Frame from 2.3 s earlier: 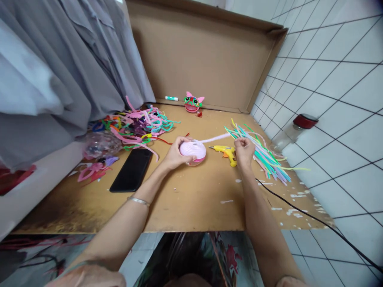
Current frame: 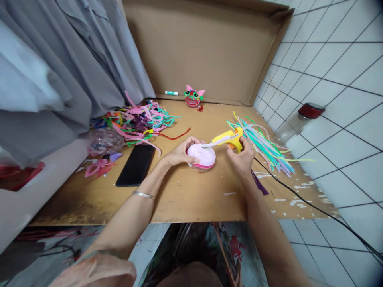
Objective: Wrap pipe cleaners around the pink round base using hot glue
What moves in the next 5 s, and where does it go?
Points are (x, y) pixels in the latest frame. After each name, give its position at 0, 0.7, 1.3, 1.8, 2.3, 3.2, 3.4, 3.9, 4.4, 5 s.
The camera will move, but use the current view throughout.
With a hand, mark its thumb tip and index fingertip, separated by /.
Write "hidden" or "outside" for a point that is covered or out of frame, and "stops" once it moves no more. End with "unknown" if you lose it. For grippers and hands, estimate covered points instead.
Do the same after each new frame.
light pink pipe cleaner: (220, 141) (219, 141) (219, 142) (219, 143) (218, 143) (220, 148) (219, 146) (222, 147) (236, 144) (233, 141)
yellow hot glue gun: (229, 139) (227, 140) (227, 139) (227, 139) (227, 139) (232, 140) (228, 144) (228, 149) stops
left hand: (199, 164)/(198, 146) (199, 164)/(198, 146) (199, 164)/(198, 147) (199, 164)/(198, 146) (199, 164)/(198, 147) (199, 166)/(198, 147) (197, 164)/(197, 146) (199, 165)/(198, 147) (201, 170)/(202, 150) (202, 171)/(202, 150)
right hand: (229, 146)/(235, 139) (228, 147)/(232, 141) (229, 147)/(232, 141) (229, 147)/(233, 141) (229, 147)/(233, 141) (229, 147)/(234, 145) (229, 151)/(235, 146) (215, 153)/(219, 140) (218, 148)/(216, 149) (214, 151)/(216, 154)

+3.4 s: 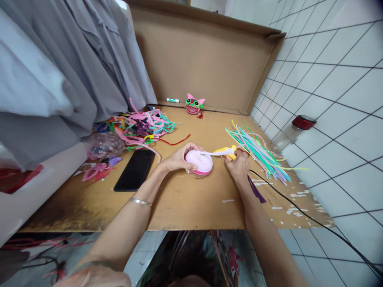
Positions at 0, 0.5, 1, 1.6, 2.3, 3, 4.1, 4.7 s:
light pink pipe cleaner: (218, 153) (222, 154) (235, 152) (231, 149) (231, 149) (231, 149) (231, 150) (230, 152)
left hand: (197, 171)/(197, 153) (198, 171)/(198, 153) (201, 177)/(202, 157) (201, 177)/(202, 157) (201, 177)/(202, 158) (201, 177)/(202, 158) (200, 175)/(204, 158) (198, 173)/(202, 157)
right hand: (228, 158)/(233, 153) (215, 160)/(219, 148) (218, 155)/(215, 157) (213, 158)/(215, 161) (211, 160)/(213, 162) stops

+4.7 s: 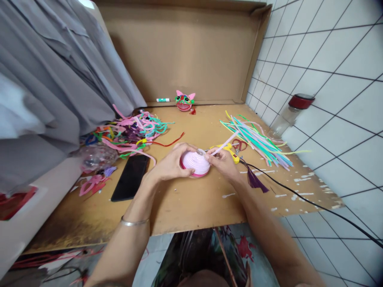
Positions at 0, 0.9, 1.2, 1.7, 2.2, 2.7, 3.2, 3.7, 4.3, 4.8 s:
light pink pipe cleaner: (224, 144) (227, 149) (225, 149) (226, 149) (226, 148) (226, 148) (226, 148) (225, 148) (225, 154) (224, 156)
left hand: (193, 171)/(196, 154) (191, 171)/(195, 154) (192, 171)/(194, 154) (191, 171)/(193, 153) (191, 170)/(194, 154) (194, 169)/(196, 155) (193, 168)/(196, 154) (190, 166)/(196, 151) (186, 165)/(194, 152) (187, 167)/(193, 152)

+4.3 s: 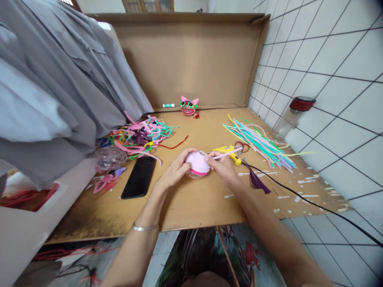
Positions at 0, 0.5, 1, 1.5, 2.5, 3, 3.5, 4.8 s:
pink round base: (197, 164) (196, 166) (196, 166) (196, 167) (197, 167) (196, 166) (195, 165) (190, 161)
light pink pipe cleaner: (226, 155) (225, 157) (225, 157) (225, 156) (226, 157) (225, 158) (220, 162) (198, 146)
yellow hot glue gun: (228, 152) (228, 152) (228, 152) (228, 152) (228, 152) (228, 152) (228, 152) (226, 141)
left hand: (190, 166)/(197, 153) (190, 167)/(196, 154) (190, 167)/(196, 156) (190, 168)/(197, 156) (202, 178)/(199, 158) (202, 176)/(199, 157) (201, 175)/(197, 156) (189, 169)/(188, 151)
right hand: (205, 158)/(209, 162) (203, 161)/(208, 165) (203, 161)/(208, 165) (203, 162)/(208, 166) (204, 161)/(209, 165) (203, 160)/(209, 165) (200, 166)/(207, 163) (226, 146)/(233, 141)

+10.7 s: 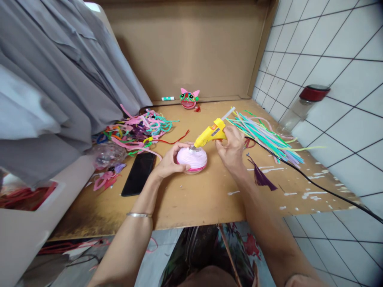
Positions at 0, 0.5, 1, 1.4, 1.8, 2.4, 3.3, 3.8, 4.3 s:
yellow hot glue gun: (211, 133) (211, 133) (211, 134) (215, 132) (216, 132) (217, 133) (217, 133) (220, 131) (229, 138)
right hand: (220, 140)/(217, 133) (220, 140)/(217, 132) (220, 140)/(216, 133) (222, 139)/(221, 134) (222, 140)/(220, 134) (223, 140)/(221, 134) (224, 140)/(221, 135) (224, 139)/(224, 135) (230, 143)/(237, 140)

